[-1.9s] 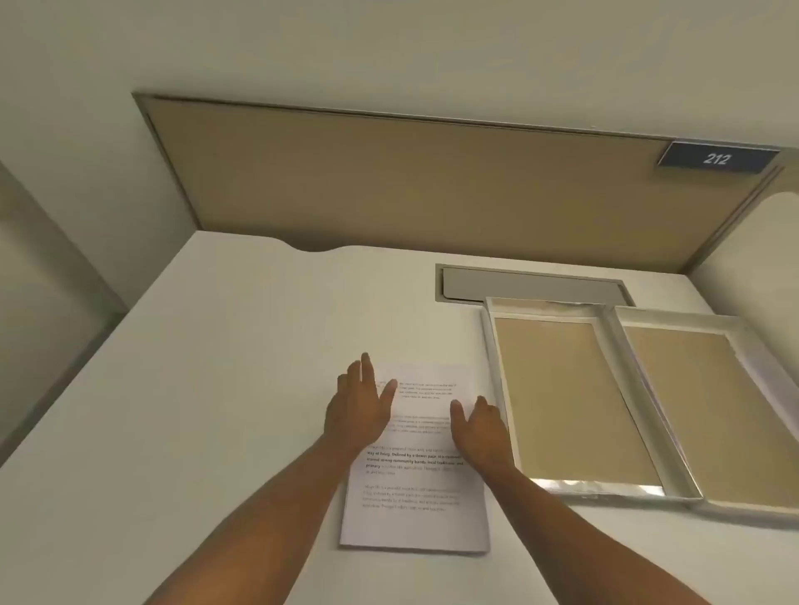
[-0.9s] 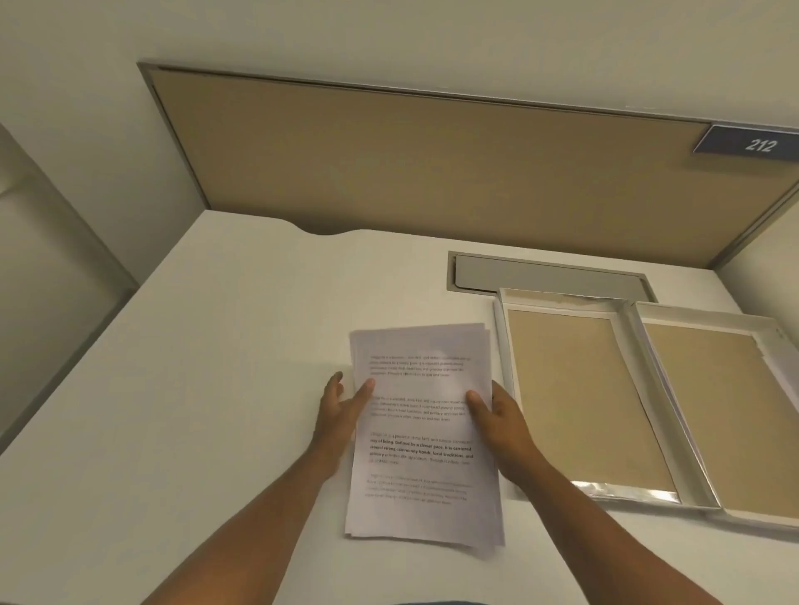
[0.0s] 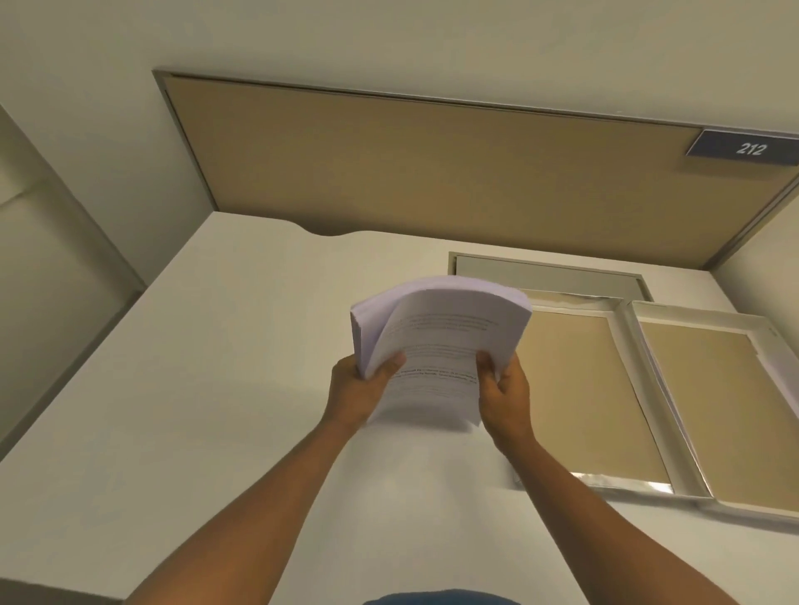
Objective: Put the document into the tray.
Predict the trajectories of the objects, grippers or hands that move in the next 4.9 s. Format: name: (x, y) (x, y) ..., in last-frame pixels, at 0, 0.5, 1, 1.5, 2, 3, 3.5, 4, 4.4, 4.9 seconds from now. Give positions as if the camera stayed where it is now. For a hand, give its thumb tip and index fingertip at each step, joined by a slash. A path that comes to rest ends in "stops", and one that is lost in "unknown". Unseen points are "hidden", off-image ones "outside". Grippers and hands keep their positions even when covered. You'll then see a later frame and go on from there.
stack of printed paper: (433, 353) (445, 352) (529, 370) (586, 382) (576, 386) (579, 387) (576, 387) (580, 386) (574, 388) (568, 393)
left hand: (404, 357)/(397, 363) (412, 382)/(407, 375) (508, 392)/(502, 381) (574, 385)/(552, 389) (570, 385)/(538, 386) (565, 441)/(538, 425) (544, 463)/(531, 437) (567, 409)/(511, 362) (540, 335)/(508, 316) (530, 326)/(506, 309)
right hand: (482, 351)/(479, 337) (484, 383)/(484, 370) (585, 388)/(578, 383) (648, 395)/(639, 394) (634, 392)/(631, 398) (633, 455)/(662, 407) (658, 473)/(664, 420) (630, 431)/(656, 392) (626, 345)/(629, 353) (616, 329)/(616, 333)

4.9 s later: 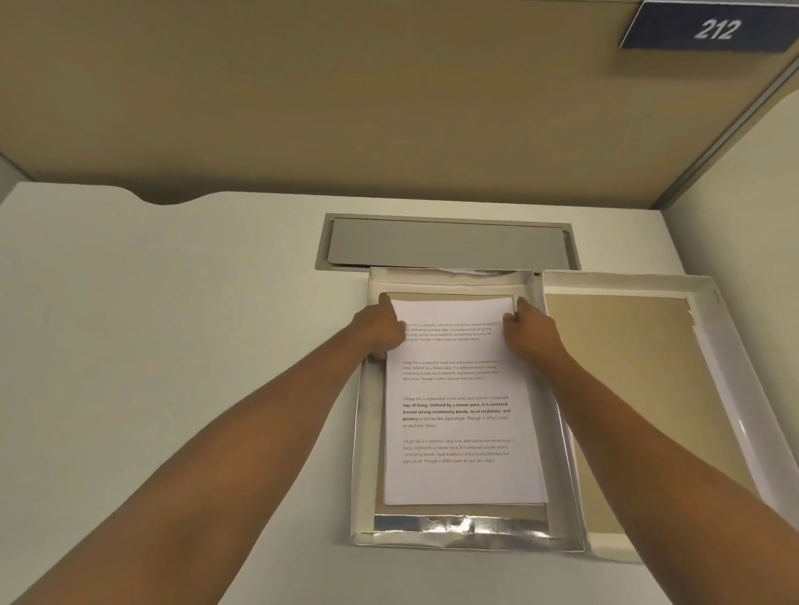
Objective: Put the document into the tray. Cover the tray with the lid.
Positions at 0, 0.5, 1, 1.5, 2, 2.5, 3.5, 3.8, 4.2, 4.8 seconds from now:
white cardboard box lid: (655, 405) (655, 405) (657, 410) (666, 441) (681, 334) (590, 254) (463, 384) (461, 409) (461, 417) (462, 419)
left hand: (401, 321)/(380, 295) (391, 324)/(395, 306) (412, 330)/(384, 302) (424, 359)/(399, 326) (438, 363)/(431, 337) (418, 366)/(450, 384) (365, 437)/(367, 460) (363, 476)/(357, 494) (377, 511)/(354, 521) (378, 554)/(353, 536)
right hand: (511, 316)/(513, 319) (509, 320)/(509, 305) (558, 371)/(568, 364) (600, 454)/(596, 470) (791, 360)/(759, 352) outside (579, 471)/(579, 455) (578, 500)/(581, 484) (582, 514)/(581, 518) (584, 534)/(580, 515)

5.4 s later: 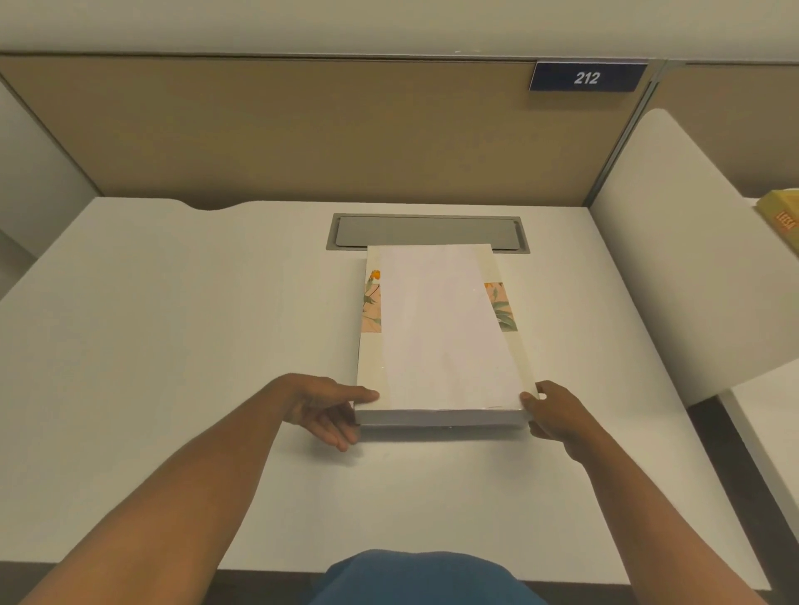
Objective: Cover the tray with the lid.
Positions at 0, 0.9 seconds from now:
left hand: (382, 401)/(354, 430) (365, 348)/(359, 326)
right hand: (525, 393)/(526, 395) (494, 366)/(499, 341)

